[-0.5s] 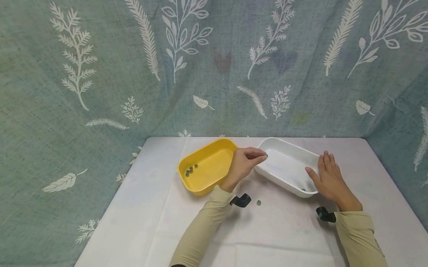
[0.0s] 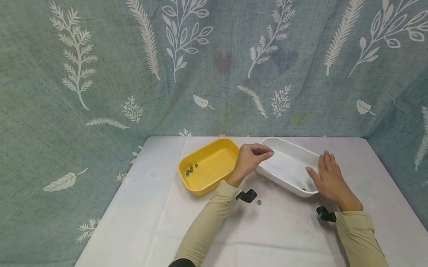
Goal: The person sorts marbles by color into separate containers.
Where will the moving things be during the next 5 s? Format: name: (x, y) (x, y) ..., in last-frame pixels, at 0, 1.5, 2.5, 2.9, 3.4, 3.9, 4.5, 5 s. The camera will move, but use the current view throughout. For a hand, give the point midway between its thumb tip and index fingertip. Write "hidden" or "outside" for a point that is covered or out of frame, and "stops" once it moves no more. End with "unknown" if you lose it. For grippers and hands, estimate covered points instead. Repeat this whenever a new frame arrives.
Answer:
left hand: (264, 152) (268, 154) (266, 153) (261, 152) (252, 159) (247, 174) (248, 189) (252, 198)

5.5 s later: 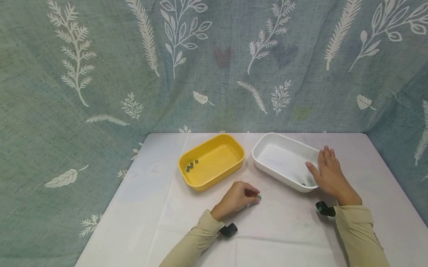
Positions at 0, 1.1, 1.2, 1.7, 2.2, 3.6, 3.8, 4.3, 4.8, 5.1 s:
green glass marble: (259, 197) (259, 196) (259, 194) (258, 179) (258, 166) (278, 149) (281, 148) (286, 148) (290, 150) (291, 152)
left hand: (252, 197) (252, 195) (251, 193) (250, 179) (251, 166) (269, 149) (272, 147) (277, 148) (281, 149) (281, 151)

